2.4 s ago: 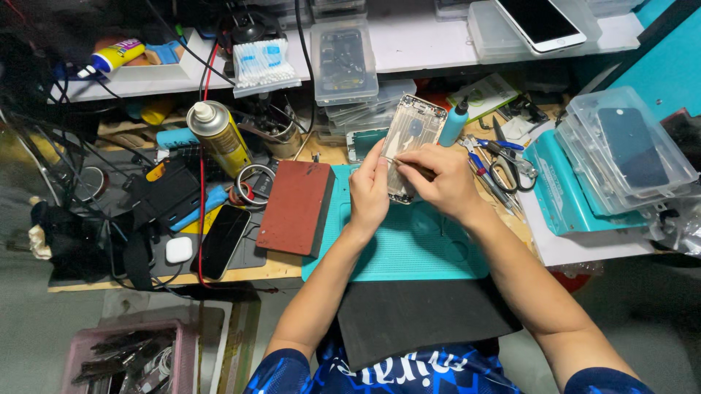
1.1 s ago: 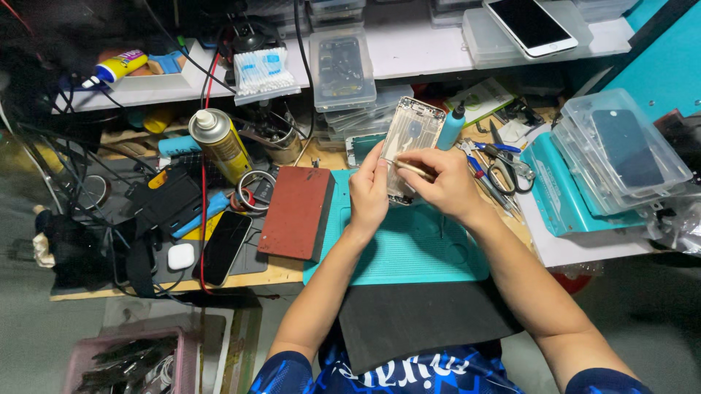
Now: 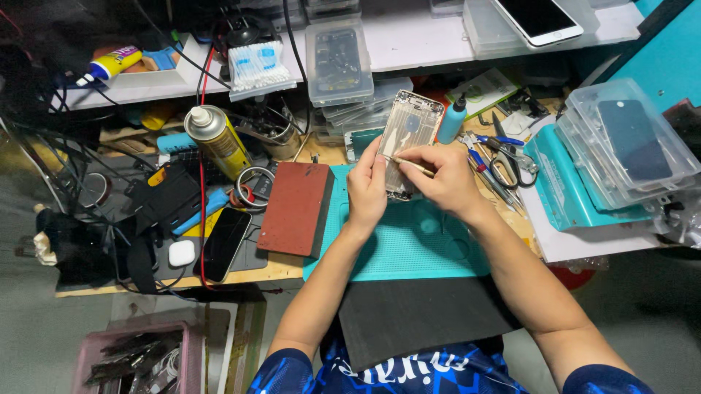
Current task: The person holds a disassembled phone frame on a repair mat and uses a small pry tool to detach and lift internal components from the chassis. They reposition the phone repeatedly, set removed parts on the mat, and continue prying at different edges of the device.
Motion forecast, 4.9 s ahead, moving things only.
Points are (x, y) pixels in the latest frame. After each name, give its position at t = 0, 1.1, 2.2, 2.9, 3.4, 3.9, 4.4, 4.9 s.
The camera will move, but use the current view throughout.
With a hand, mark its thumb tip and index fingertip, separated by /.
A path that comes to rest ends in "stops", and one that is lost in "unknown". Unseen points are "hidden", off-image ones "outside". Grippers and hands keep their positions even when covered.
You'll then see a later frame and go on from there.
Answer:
silver phone back housing: (410, 140) (398, 150) (347, 162) (355, 169) (372, 169) (384, 165) (392, 160) (395, 150)
brown-handled pry tool: hidden hidden (356, 211) (396, 206) (417, 188) (432, 187) stops
left hand: (382, 155)/(386, 134) (369, 161)/(377, 143) (325, 176)/(329, 159) (332, 180)/(338, 163) (350, 180)/(355, 162) (364, 177)/(368, 159) (368, 170)/(375, 153) (386, 173)/(378, 152)
right hand: (404, 167)/(400, 154) (414, 171)/(411, 162) (425, 167)/(415, 154) (420, 155)/(419, 158) (425, 181)/(436, 179) (443, 182)/(450, 176) (446, 190)/(450, 177) (434, 154)/(438, 141)

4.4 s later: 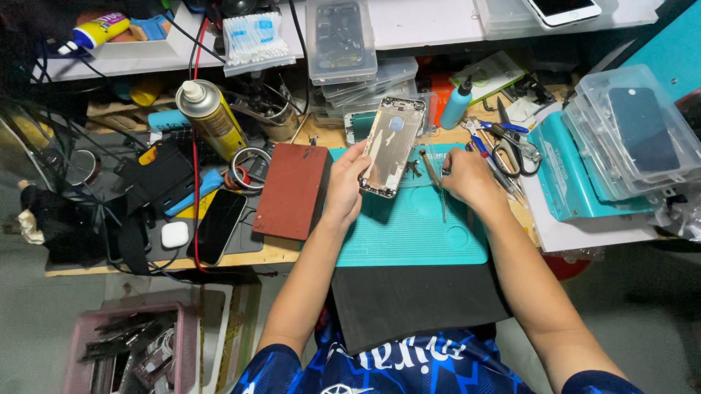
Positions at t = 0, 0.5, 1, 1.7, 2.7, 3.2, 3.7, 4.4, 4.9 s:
silver phone back housing: (392, 147) (396, 137) (386, 119) (373, 126) (382, 120) (382, 120) (380, 119) (339, 133) (345, 130)
left hand: (368, 156)/(375, 139) (386, 160)/(379, 138) (372, 148)/(367, 131) (378, 151)/(365, 132) (387, 152)/(369, 130) (386, 152)/(368, 129) (385, 154)/(365, 130) (344, 156)/(323, 139) (348, 154)/(327, 135)
right hand: (446, 178)/(450, 166) (436, 142)/(441, 129) (371, 152)/(372, 141) (403, 132)/(404, 117) (393, 158)/(391, 146) (392, 158)/(389, 146) (390, 157)/(387, 149) (414, 155)/(413, 142) (414, 172)/(406, 156)

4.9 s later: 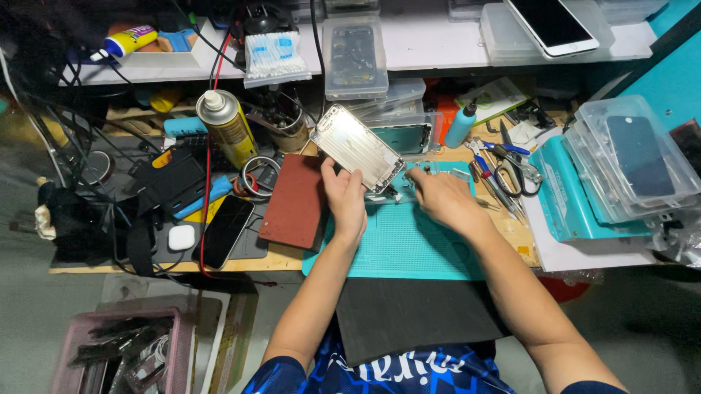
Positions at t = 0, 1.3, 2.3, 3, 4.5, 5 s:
silver phone back housing: (357, 148) (388, 142) (387, 140) (378, 140) (374, 138) (384, 127)
curved metal tweezers: (456, 173) (411, 173) (408, 173) (409, 173) hidden (463, 143)
left hand: (359, 170)/(340, 152) (389, 170)/(373, 145) (393, 174)/(373, 145) (386, 170)/(367, 146) (364, 159)/(358, 139) (380, 155)/(379, 143)
right hand: (421, 189)/(413, 174) (409, 178)/(406, 164) (406, 177)/(407, 167) (408, 179)/(407, 165) (432, 175)/(423, 151) (442, 151)/(438, 151)

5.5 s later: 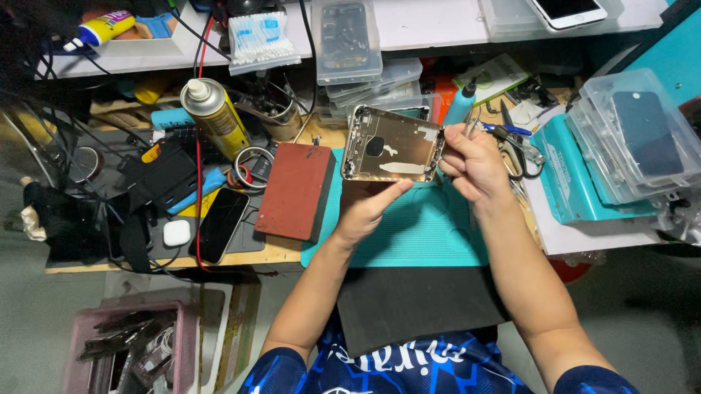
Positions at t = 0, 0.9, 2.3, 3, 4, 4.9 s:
silver phone back housing: (393, 146) (383, 158) (345, 157) (363, 136) (327, 157) (359, 165)
curved metal tweezers: (471, 124) (472, 131) (428, 157) (462, 156) hidden (431, 98)
left hand: (407, 186)/(410, 172) (408, 196)/(379, 121) (345, 174)/(347, 158) (354, 150)/(351, 135) (315, 169)/(311, 154) (360, 170)/(354, 148)
right hand: (453, 128)/(451, 136) (452, 138)/(447, 141) (428, 172)/(442, 166) (454, 166)/(470, 166) (372, 145)/(368, 131) (403, 114)/(402, 111)

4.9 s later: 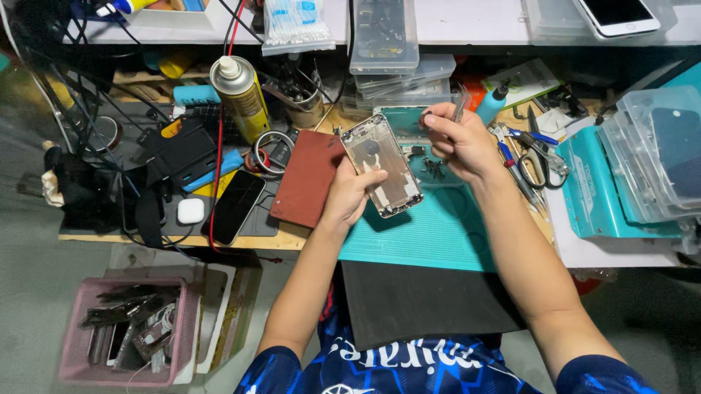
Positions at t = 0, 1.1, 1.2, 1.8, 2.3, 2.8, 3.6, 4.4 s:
silver phone back housing: (380, 165) (422, 171) (420, 172) (413, 160) (422, 160) (428, 155) (444, 140) (440, 160)
curved metal tweezers: (460, 107) hidden hidden hidden (463, 148) (446, 144) (453, 140) (443, 145)
left hand: (382, 171)/(377, 148) (405, 155)/(411, 150) (404, 154)/(412, 150) (390, 159)/(371, 121) (387, 158)/(397, 141) (398, 166)/(391, 124) (413, 160)/(409, 124) (402, 149)/(414, 132)
right hand: (430, 120)/(429, 117) (427, 169)/(430, 153) (424, 167)/(427, 156) (437, 142)/(442, 129) (433, 143)/(440, 130) (410, 152)/(413, 149) (416, 144)/(416, 145) (412, 150)/(413, 149)

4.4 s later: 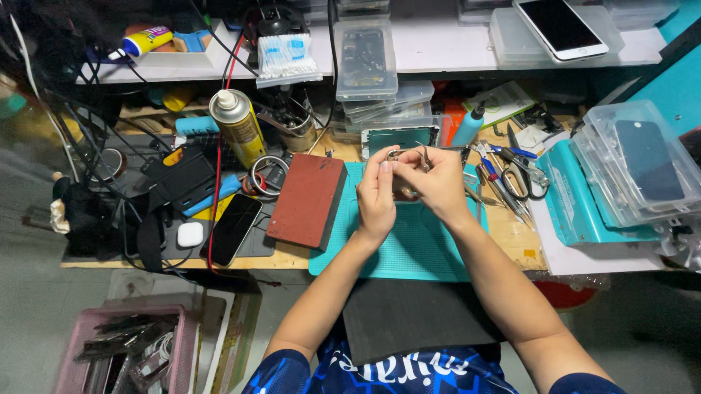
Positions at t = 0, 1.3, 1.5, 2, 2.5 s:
silver phone back housing: (422, 172) (413, 177) (410, 175) (358, 156) (342, 153)
curved metal tweezers: (424, 159) (438, 145) (444, 147) (446, 157) (411, 177)
left hand: (386, 164)/(397, 148) (372, 154)/(390, 156) (365, 154)/(385, 157) (315, 160)/(332, 152) (300, 163)/(312, 150)
right hand: (396, 164)/(397, 164) (414, 147)/(410, 137) (428, 147)/(430, 136) (435, 163)/(442, 157) (397, 189)/(407, 186)

